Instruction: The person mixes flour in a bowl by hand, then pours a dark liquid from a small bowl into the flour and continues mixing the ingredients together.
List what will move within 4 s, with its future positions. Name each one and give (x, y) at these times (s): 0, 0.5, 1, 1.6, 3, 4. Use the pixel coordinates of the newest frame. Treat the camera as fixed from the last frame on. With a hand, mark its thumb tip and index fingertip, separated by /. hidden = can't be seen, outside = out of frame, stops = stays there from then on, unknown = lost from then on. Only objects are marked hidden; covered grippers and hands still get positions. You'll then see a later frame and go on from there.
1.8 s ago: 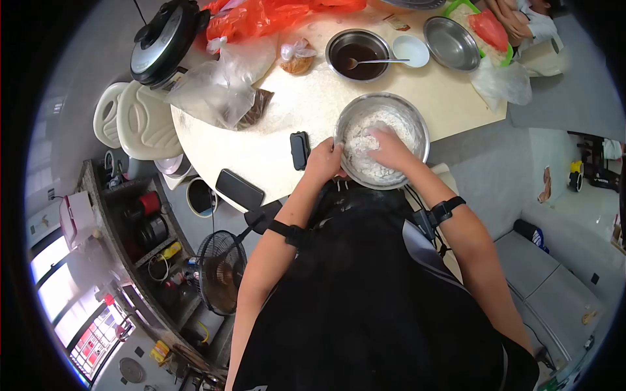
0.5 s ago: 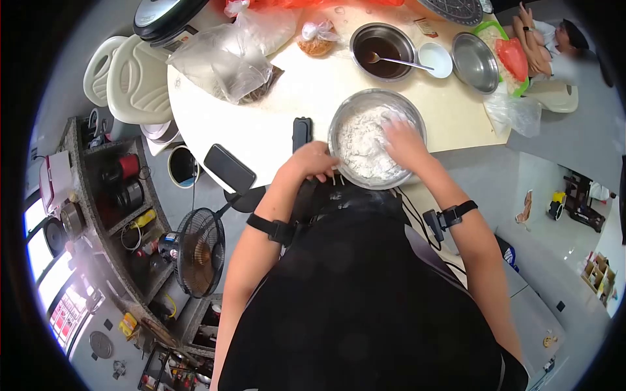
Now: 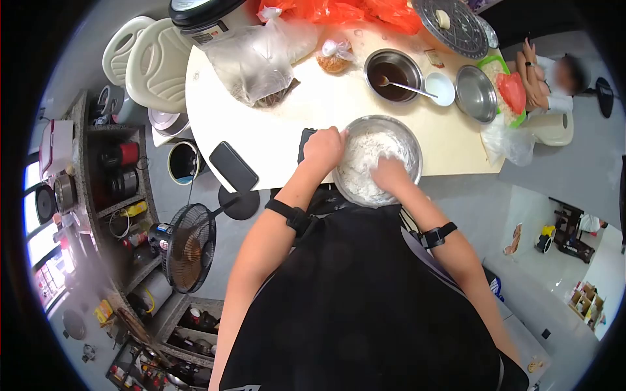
right hand: (370, 169)/(381, 161) (357, 168)/(367, 145) (378, 166)/(373, 144) (356, 170)/(357, 156) (351, 148)/(353, 133) (356, 161)/(356, 152)

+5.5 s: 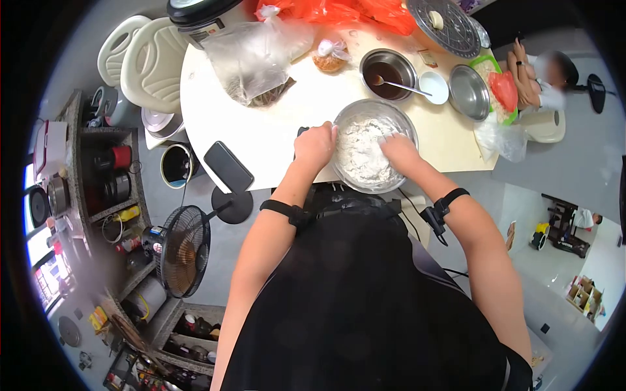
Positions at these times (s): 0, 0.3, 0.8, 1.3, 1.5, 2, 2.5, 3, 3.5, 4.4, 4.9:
left hand: (336, 129)/(326, 135) (331, 130)/(323, 136) (332, 132)/(324, 136) (333, 130)/(325, 136) (333, 131)/(325, 139) (338, 122)/(329, 129) (342, 115)/(332, 117) (340, 112)/(330, 122) (342, 113)/(333, 122) (339, 113)/(332, 129) (340, 114)/(330, 130)
right hand: (390, 151)/(385, 145) (390, 142)/(385, 137) (380, 146)/(373, 131) (387, 158)/(382, 139) (373, 134)/(374, 120) (358, 142)/(364, 124) (352, 133)/(355, 124) (348, 125)/(354, 125) (346, 131)/(354, 125) (357, 156)/(370, 133) (358, 144)/(370, 123)

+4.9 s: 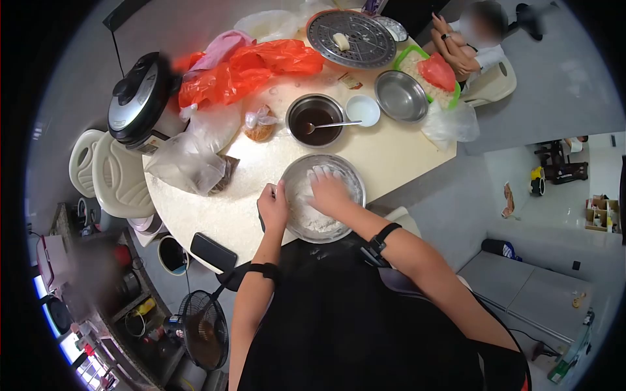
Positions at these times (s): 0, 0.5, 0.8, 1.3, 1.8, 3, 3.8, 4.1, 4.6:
right hand: (309, 198)/(313, 174) (299, 213)/(298, 204) (304, 219)/(301, 215) (305, 195)/(296, 179) (334, 194)/(330, 181) (296, 194)/(301, 186) (321, 209)/(325, 196) (323, 206)/(329, 195) (311, 208)/(319, 191)

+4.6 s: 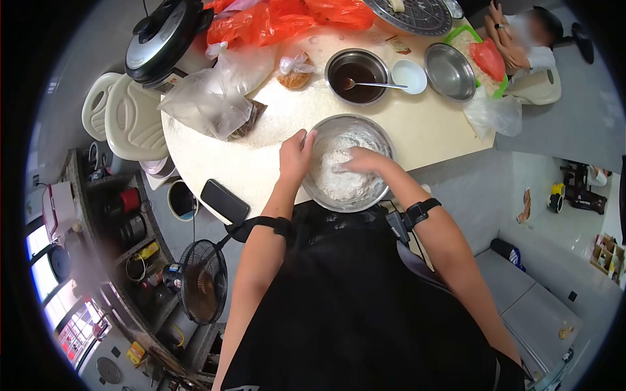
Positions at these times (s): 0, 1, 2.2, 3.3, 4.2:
right hand: (339, 168)/(349, 152) (328, 171)/(329, 162) (343, 146)/(343, 140) (327, 146)/(329, 135) (368, 178)/(365, 163)

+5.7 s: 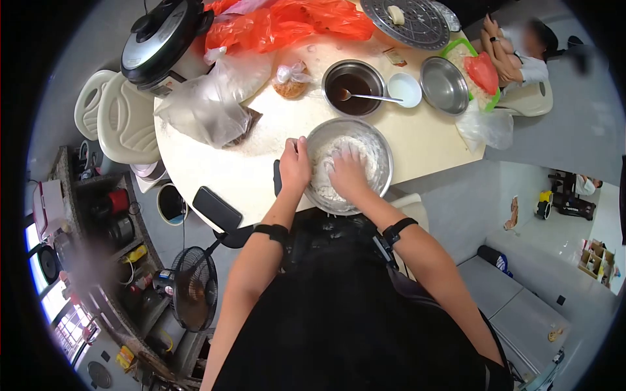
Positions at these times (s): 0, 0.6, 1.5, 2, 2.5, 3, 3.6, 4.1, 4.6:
left hand: (302, 139)/(301, 149) (299, 140)/(300, 151) (312, 147)/(306, 158) (314, 149)/(309, 161) (312, 146)/(307, 157) (323, 129)/(311, 138) (312, 139)/(304, 152) (310, 142)/(303, 155) (310, 145)/(308, 159)
right hand: (330, 167)/(333, 155) (326, 162)/(328, 152) (342, 155)/(343, 147) (329, 180)/(327, 166) (326, 160)/(324, 152) (342, 178)/(349, 164) (321, 158)/(335, 152) (328, 174)/(332, 168) (330, 170)/(334, 167)

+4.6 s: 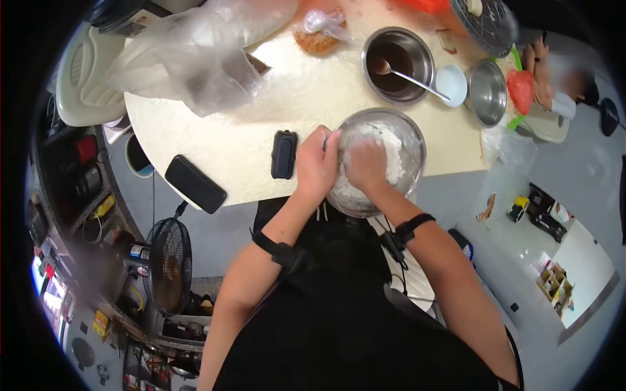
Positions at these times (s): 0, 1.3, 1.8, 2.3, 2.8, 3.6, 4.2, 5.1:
large steel mixing bowl with flour: (374, 162) (371, 167) (372, 168) (372, 164) (360, 163) (368, 166) (368, 159) (362, 154)
left hand: (337, 131)/(328, 147) (333, 137)/(318, 147) (334, 138)/(318, 152) (338, 134)/(323, 146) (322, 146)/(305, 145) (338, 125)/(324, 130) (335, 123)/(319, 133) (318, 125)/(306, 137)
right hand: (344, 154)/(348, 150) (375, 142)/(377, 137) (338, 157)/(345, 148) (333, 147)/(338, 138) (354, 168)/(356, 147) (366, 144)/(377, 142) (342, 168)/(339, 155) (373, 169)/(376, 160)

